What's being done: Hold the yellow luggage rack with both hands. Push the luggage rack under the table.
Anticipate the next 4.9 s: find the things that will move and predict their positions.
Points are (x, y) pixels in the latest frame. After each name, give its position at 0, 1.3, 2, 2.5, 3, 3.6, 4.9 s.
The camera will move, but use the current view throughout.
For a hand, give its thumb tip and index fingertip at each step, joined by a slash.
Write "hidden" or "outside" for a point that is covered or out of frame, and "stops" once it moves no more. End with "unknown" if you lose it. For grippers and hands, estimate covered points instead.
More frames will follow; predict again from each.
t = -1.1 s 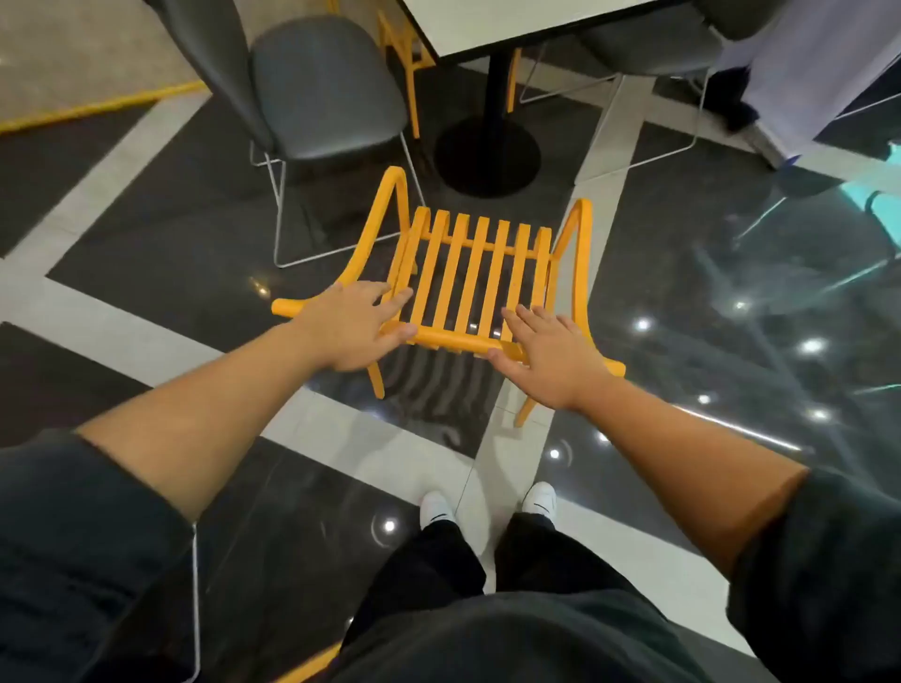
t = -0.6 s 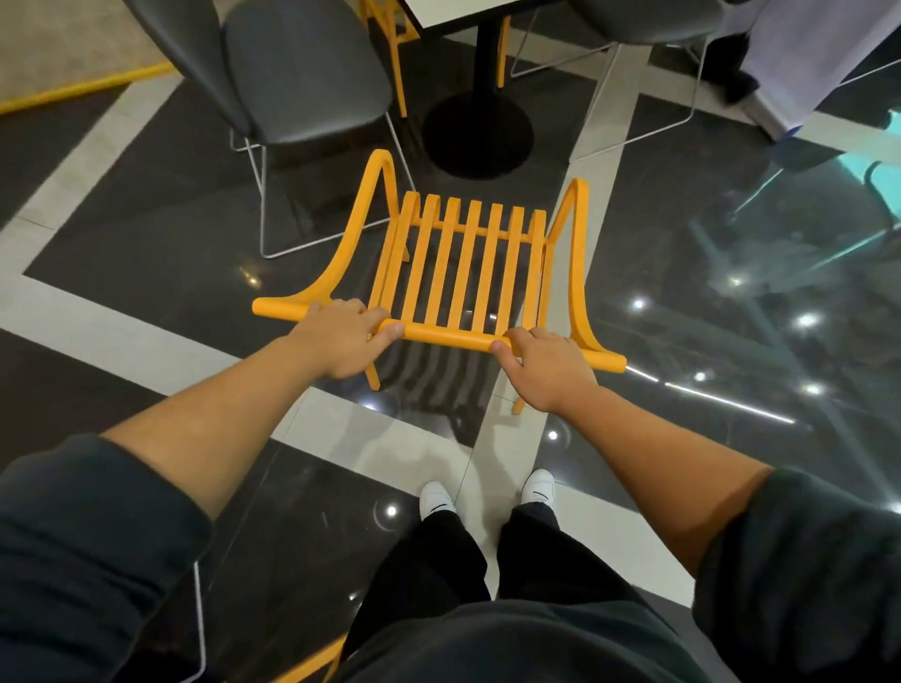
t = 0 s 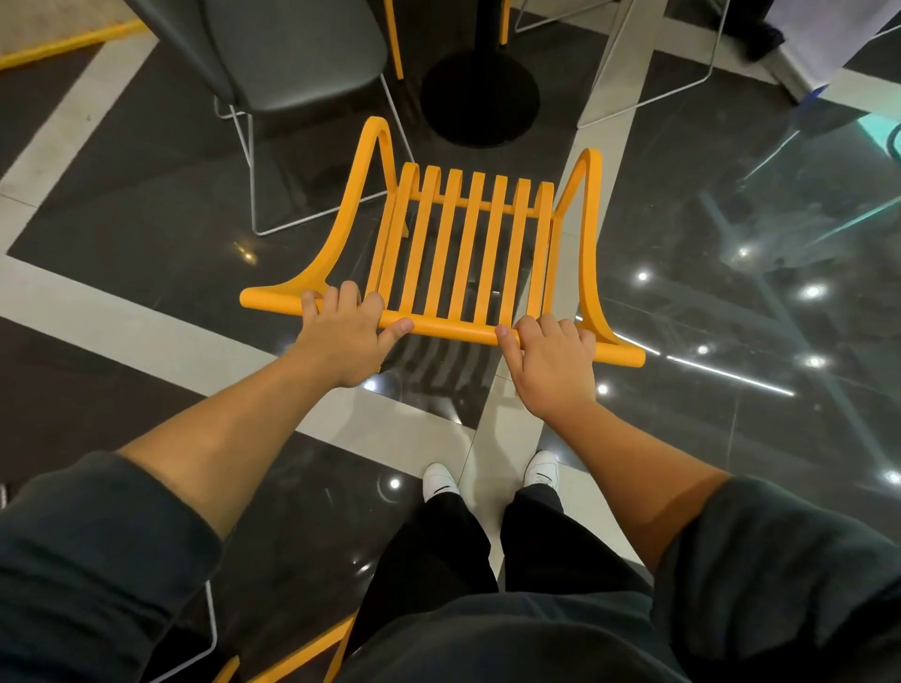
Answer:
yellow slatted luggage rack: (458, 258) (648, 130) (664, 8) outside outside outside outside
left hand: (405, 325)/(365, 319) (624, 185)/(572, 204) (655, 77)/(613, 103) (677, 9)/(630, 45) outside/(621, 21) outside/(624, 6) outside/(598, 20)
right hand: (508, 326)/(523, 344) (709, 158)/(706, 180) (727, 42)/(725, 72) outside/(728, 13) outside outside outside

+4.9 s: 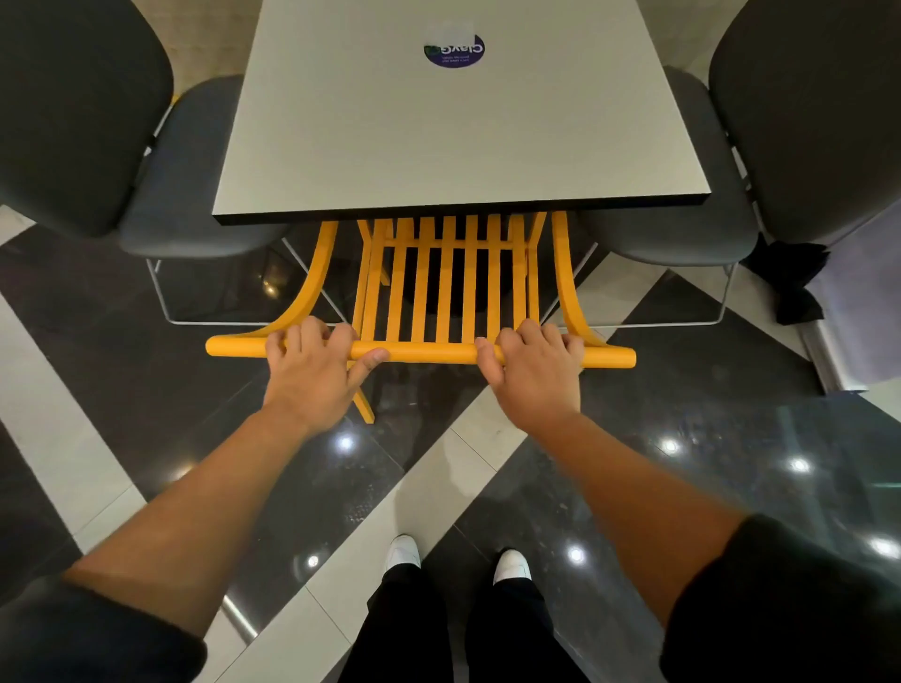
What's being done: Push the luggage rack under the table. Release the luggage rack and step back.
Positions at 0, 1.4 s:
yellow slatted luggage rack: (442, 287) (458, 219)

